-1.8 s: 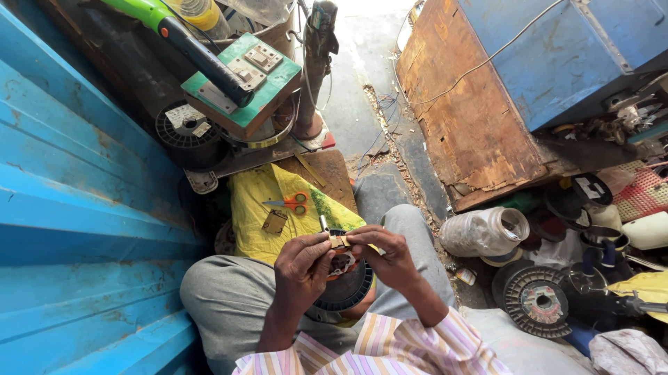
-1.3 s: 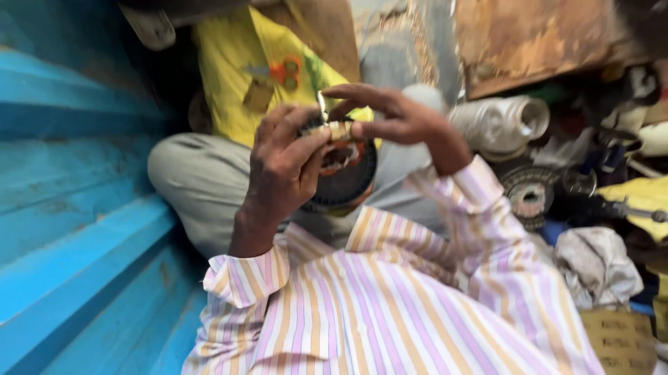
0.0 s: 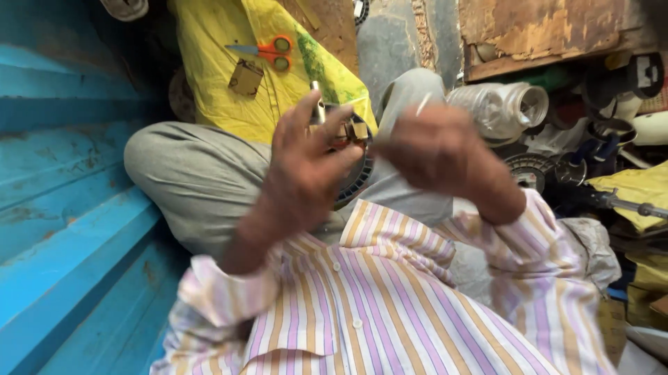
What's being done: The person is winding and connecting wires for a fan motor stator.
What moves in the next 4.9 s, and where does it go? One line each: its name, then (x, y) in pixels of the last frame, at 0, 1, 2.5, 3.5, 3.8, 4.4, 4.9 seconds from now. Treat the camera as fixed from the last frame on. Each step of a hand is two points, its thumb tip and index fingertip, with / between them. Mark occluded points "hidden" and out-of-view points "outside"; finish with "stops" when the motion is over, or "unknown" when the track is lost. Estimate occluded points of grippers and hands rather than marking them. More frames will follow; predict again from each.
thin white guide tube with winding wire: (423, 105) hidden (368, 149) (387, 65) (393, 36) (372, 26) (375, 87)
left hand: (345, 167)/(350, 152) (343, 146)/(333, 146) (321, 130)/(325, 122) (341, 157)/(340, 154) (324, 86)/(319, 79) (330, 100)/(315, 91) (342, 160)/(336, 154)
right hand: (366, 154)/(369, 154) (346, 78)/(349, 74) (354, 160)/(357, 162) (357, 92)/(364, 87) (340, 69)/(357, 69) (345, 49)/(354, 48) (361, 100)/(367, 98)

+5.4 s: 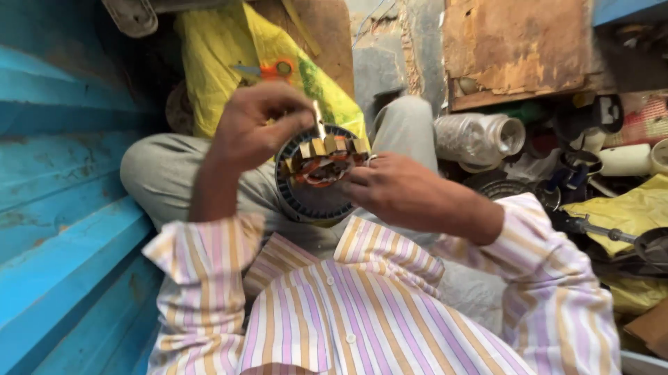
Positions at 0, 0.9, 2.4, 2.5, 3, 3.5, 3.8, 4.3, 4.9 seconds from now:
fan motor stator with copper windings and steel shaft: (327, 157) (333, 144) (330, 162) (327, 158) (326, 162) (332, 158) (324, 169) (334, 154) (329, 154)
thin white guide tube with winding wire: (371, 160) (414, 117) hidden hidden hidden (399, 131) (363, 69) (386, 78) (416, 89)
left hand: (321, 142)/(326, 131) (343, 177)/(343, 157) (332, 178)/(309, 134) (329, 176)/(306, 133) (318, 84)/(303, 82) (351, 186)/(349, 180) (321, 110)/(313, 100) (337, 171)/(332, 171) (340, 178)/(344, 169)
right hand: (351, 178)/(359, 176) (381, 162)/(383, 163) (337, 99)/(340, 101) (333, 97)/(337, 98) (334, 60)/(345, 65) (360, 136)/(374, 135) (338, 72)/(350, 73) (347, 109)/(350, 103) (371, 151)/(362, 148)

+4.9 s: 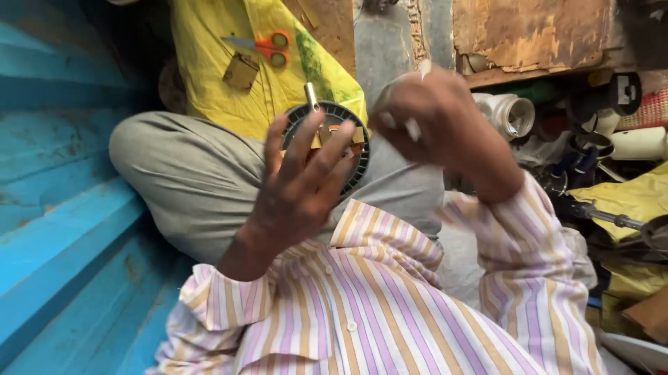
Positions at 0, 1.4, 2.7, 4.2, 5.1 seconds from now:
thin white guide tube with winding wire: (424, 71) (418, 75) hidden (409, 114) (406, 132)
left hand: (339, 166)/(343, 157) (343, 166)/(340, 157) (338, 161)/(337, 145) (349, 169)/(345, 160) (339, 164)/(349, 154)
right hand: (373, 138)/(364, 135) (362, 134)/(360, 130) (350, 51)/(359, 47) (366, 117)/(366, 117) (372, 185)/(378, 185)

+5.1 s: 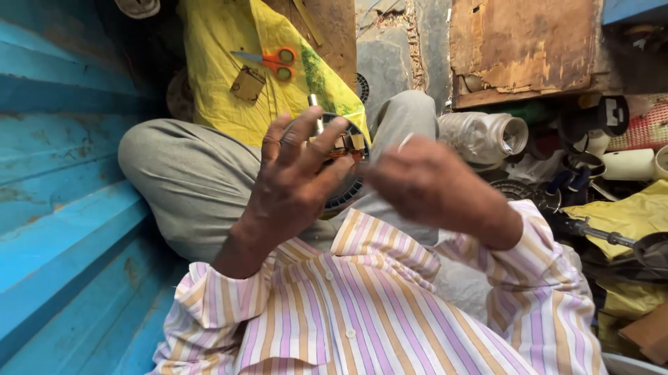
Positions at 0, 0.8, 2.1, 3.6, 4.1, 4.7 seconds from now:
fan motor stator with copper windings and steel shaft: (332, 146) (326, 152) (331, 148) (315, 145) (332, 149) (331, 143)
thin white guide tube with winding wire: (404, 143) (385, 166) hidden (362, 112) (359, 50) (369, 97)
left hand: (341, 171)/(350, 162) (321, 143)/(328, 141) (322, 156)/(329, 138) (321, 119)/(313, 110) (329, 128)/(322, 124) (333, 161)/(331, 162)
right hand: (371, 193)/(377, 193) (367, 193)/(361, 183) (389, 109)/(393, 103) (346, 126)/(356, 132) (345, 72)/(347, 70) (351, 104)/(355, 102)

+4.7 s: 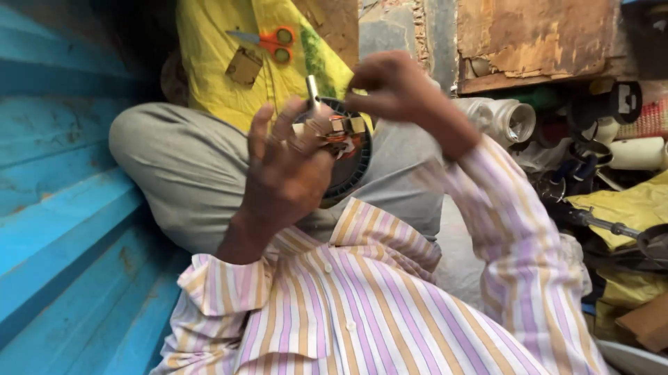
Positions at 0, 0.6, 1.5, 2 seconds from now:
thin white guide tube with winding wire: (371, 83) (383, 145) (392, 126) (397, 115)
left hand: (331, 152)/(330, 154) (331, 137)/(328, 126) (335, 141)/(333, 133) (337, 147)/(333, 136)
right hand: (352, 91)/(355, 88) (368, 181)/(361, 177) (351, 85)/(355, 81) (373, 158)/(369, 156)

